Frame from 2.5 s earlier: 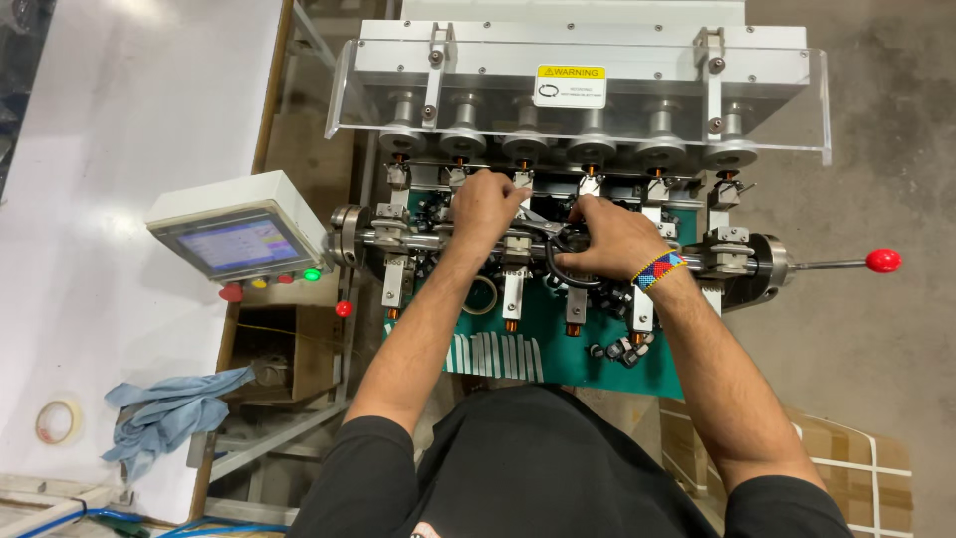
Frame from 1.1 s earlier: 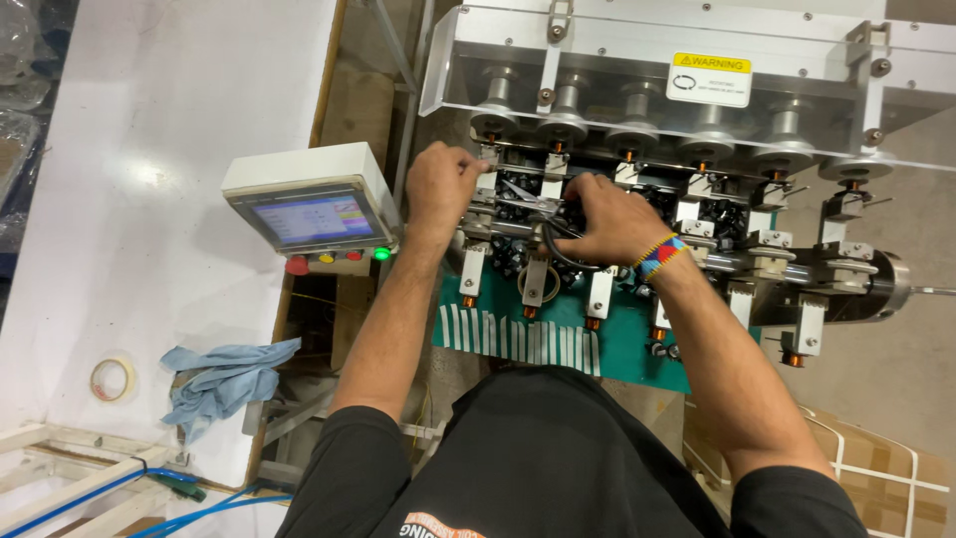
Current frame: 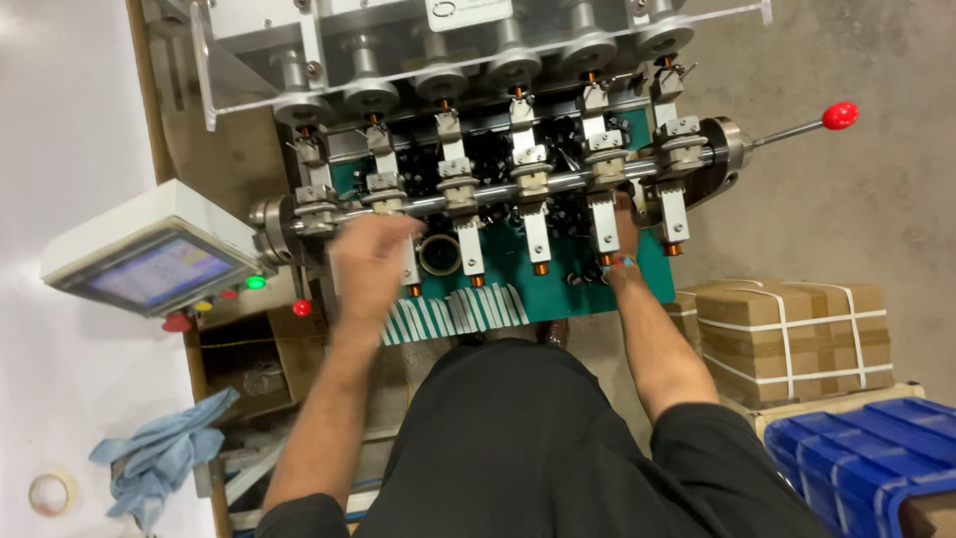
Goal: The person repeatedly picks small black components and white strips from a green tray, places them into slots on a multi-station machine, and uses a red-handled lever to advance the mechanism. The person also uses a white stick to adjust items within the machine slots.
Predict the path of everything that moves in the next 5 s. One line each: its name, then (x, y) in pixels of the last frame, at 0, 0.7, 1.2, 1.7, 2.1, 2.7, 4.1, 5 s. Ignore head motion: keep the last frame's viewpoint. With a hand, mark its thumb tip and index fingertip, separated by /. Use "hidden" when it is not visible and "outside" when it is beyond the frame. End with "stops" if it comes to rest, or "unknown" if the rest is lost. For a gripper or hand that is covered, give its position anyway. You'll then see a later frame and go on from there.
copper coil on black bobbin: (675, 248) (675, 248) (662, 270) (570, 363) (511, 369) (502, 320) (465, 330) (483, 338)
white tape strip: (520, 305) (520, 305) (520, 305) (520, 305) (520, 305) hidden (492, 327) (494, 327)
left hand: (404, 232)/(409, 224) (695, 302)/(694, 297) (629, 346)/(633, 335) (562, 375)/(569, 347) (508, 376)/(511, 347) (503, 335)/(496, 317) (465, 353)/(461, 328) (467, 357)/(470, 314)
right hand: (599, 213)/(602, 193) (651, 363)/(652, 358) (656, 259)/(639, 274) (577, 335)/(580, 376) (529, 362)/(528, 357) (493, 362)/(493, 376) (485, 362)/(487, 356) (483, 361)/(481, 337)

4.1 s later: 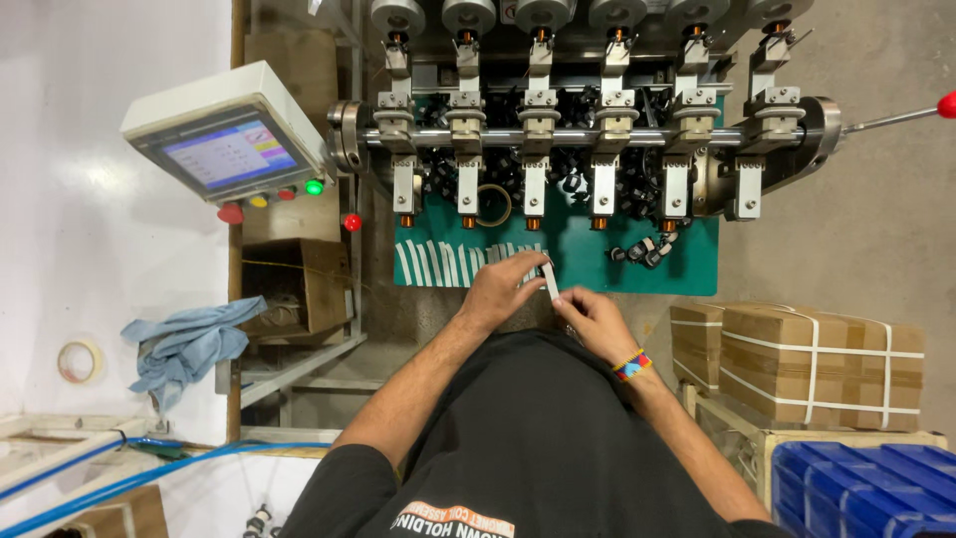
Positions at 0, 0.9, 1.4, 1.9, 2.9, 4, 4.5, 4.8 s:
copper coil on black bobbin: (542, 265) (554, 279) (588, 265) (593, 240) stops
bunch of taped black coils: (644, 251) (644, 251) (644, 251) (648, 248) (638, 243) (641, 239) (638, 250) (627, 263)
left hand: (544, 283)/(546, 257) (543, 289)/(553, 247) (565, 310)/(554, 277) (531, 334)/(515, 316) (577, 323)/(565, 314) (560, 326)/(554, 320) (572, 321)/(565, 316) (584, 288)/(588, 275)
right hand: (557, 299)/(556, 296) (559, 295)/(560, 271) (584, 268)/(586, 250) (628, 254)/(656, 232) (631, 259)/(640, 227) (632, 257)/(641, 231) (633, 250)/(634, 232) (617, 267)/(619, 250)

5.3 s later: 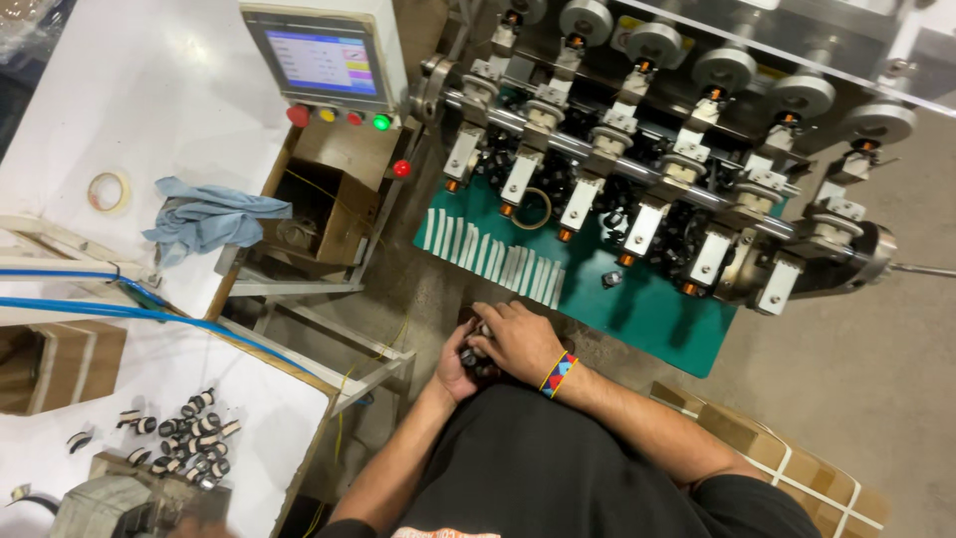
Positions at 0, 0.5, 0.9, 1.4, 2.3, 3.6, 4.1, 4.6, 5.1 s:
copper coil on black bobbin: (690, 288) (690, 288) (690, 288) (690, 288) (679, 291) (547, 273) (528, 261) (513, 277) (537, 273)
bunch of taped black coils: (478, 356) (287, 391) (203, 421) (181, 425) stops
white tape strip: (557, 288) (557, 288) (557, 288) (557, 288) (557, 288) (557, 288) (557, 288) (539, 284) (533, 315)
left hand: (471, 320)/(494, 320) (273, 362)/(286, 344) (212, 381)/(176, 395) (314, 294)/(299, 290) (630, 327)/(627, 325) (536, 282)/(548, 264) (526, 272)/(523, 256) (516, 294)/(511, 268) (529, 291)/(550, 257)
right hand: (474, 343)/(478, 304) (516, 351)/(524, 338) (557, 358)/(566, 346) (581, 368)/(588, 356) (680, 292)/(657, 289) (560, 287)/(549, 301) (557, 302)/(565, 290) (540, 275)/(542, 272) (540, 279)/(548, 261)

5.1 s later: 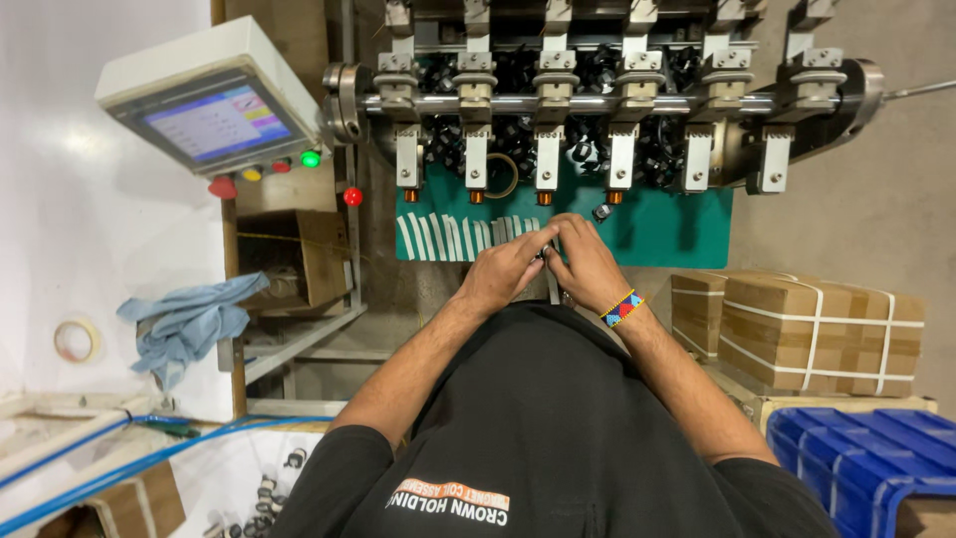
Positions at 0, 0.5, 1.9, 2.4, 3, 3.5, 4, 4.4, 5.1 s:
copper coil on black bobbin: (547, 250) (547, 250) (652, 228) (650, 225) stops
copper coil on black bobbin: (614, 197) (614, 197) (614, 197) (614, 197) (575, 263) (570, 259) (566, 227) (518, 266) (533, 253)
white tape strip: (551, 281) (549, 258) hidden hidden hidden hidden hidden hidden hidden
white tape strip: (552, 236) (552, 236) (552, 236) (552, 236) (552, 236) (552, 236) (552, 236) (552, 236) (534, 260)
left hand: (542, 266)/(551, 226) (533, 257)/(543, 245) (643, 163)/(637, 152) (583, 240)/(589, 232) (567, 271)/(577, 247) (560, 270)/(567, 245) (565, 236)/(556, 222) (523, 276)/(510, 263) (533, 264)/(534, 233)
right hand: (549, 250)/(550, 229) (567, 263)/(566, 256) (643, 235)/(647, 206) (628, 194)/(610, 189) (586, 238)/(585, 281) (594, 233)/(590, 233) (556, 273)/(552, 287) (556, 230)/(553, 210) (539, 253)/(540, 235)

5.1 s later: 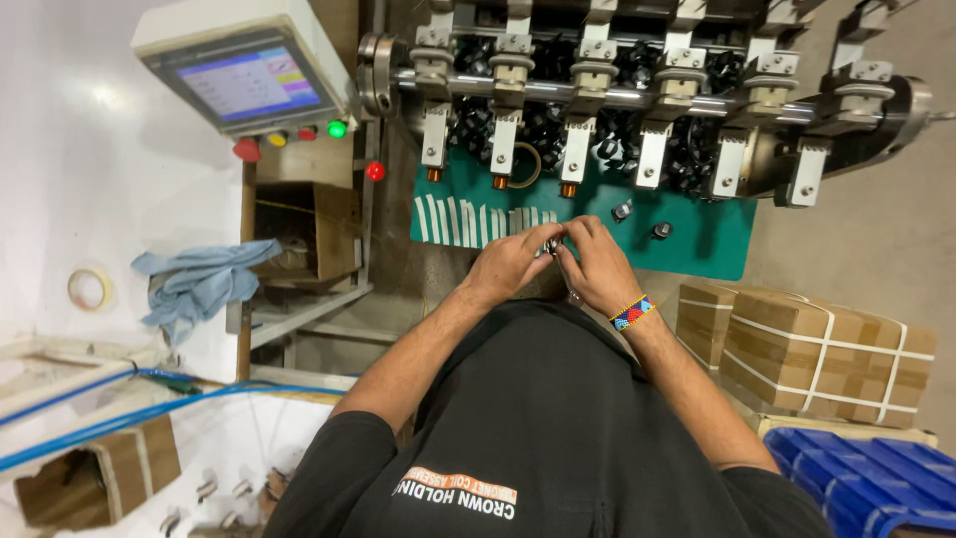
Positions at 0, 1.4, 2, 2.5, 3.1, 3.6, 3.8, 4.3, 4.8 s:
copper coil on black bobbin: (551, 247) (605, 263) (653, 231) stops
copper coil on black bobbin: (569, 190) (569, 190) (569, 190) (572, 190) (566, 211) (587, 220) (601, 225) (530, 239) (522, 232)
white tape strip: (551, 254) (613, 265) hidden hidden hidden hidden hidden hidden hidden
white tape strip: (551, 217) (551, 217) (551, 217) (551, 217) (551, 217) (551, 217) (551, 217) (551, 217) (536, 274)
left hand: (550, 258)/(555, 226) (600, 274)/(614, 236) (630, 206)/(629, 202) (542, 247)/(546, 235) (562, 228)/(566, 200) (578, 233)/(577, 211) (592, 235)/(586, 218) (529, 250)/(517, 232) (528, 246)/(521, 213)
right hand: (558, 247)/(561, 229) (615, 282)/(617, 255) (624, 250)/(628, 235) (575, 187)/(556, 208) (588, 251)/(584, 258) (604, 252)/(592, 271) (583, 258)/(574, 281) (563, 226)/(566, 205) (542, 266)/(545, 253)

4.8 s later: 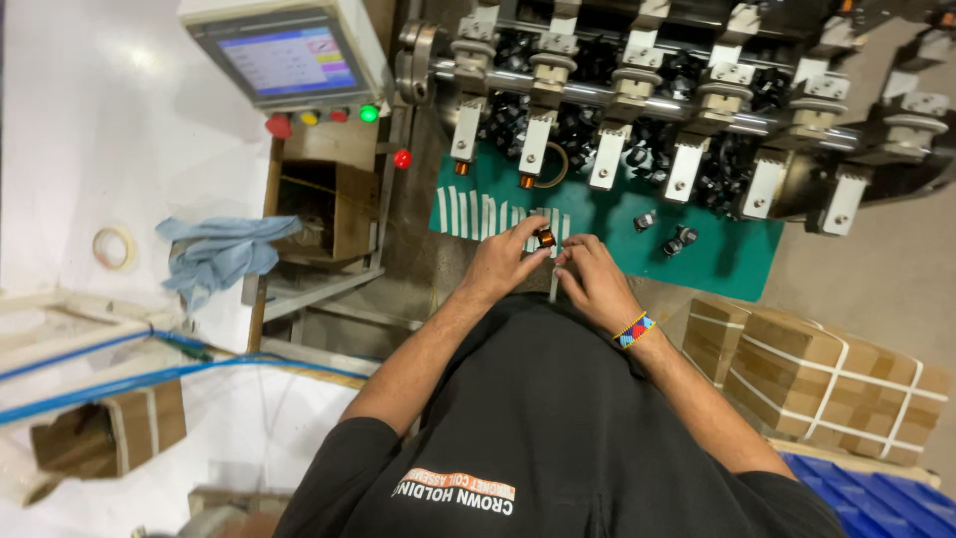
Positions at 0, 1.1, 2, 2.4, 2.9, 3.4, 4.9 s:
copper coil on black bobbin: (545, 238) (615, 259) (640, 278) (641, 251) (653, 241) stops
copper coil on black bobbin: (527, 181) (527, 181) (527, 181) (527, 181) (526, 181) (569, 246) (527, 246)
white tape strip: (554, 279) (604, 258) hidden hidden hidden hidden hidden
left hand: (549, 251)/(545, 218) (597, 264)/(609, 246) (596, 240)/(580, 222) (584, 201)/(586, 198) (510, 227)/(515, 215) (563, 254)/(570, 229) (529, 257)/(519, 236)
right hand: (560, 272)/(565, 260) (623, 254)/(636, 228) (631, 276)/(641, 273) (622, 245)/(636, 242) (525, 175)/(512, 195) (597, 228)/(576, 275) (561, 214)/(561, 208)

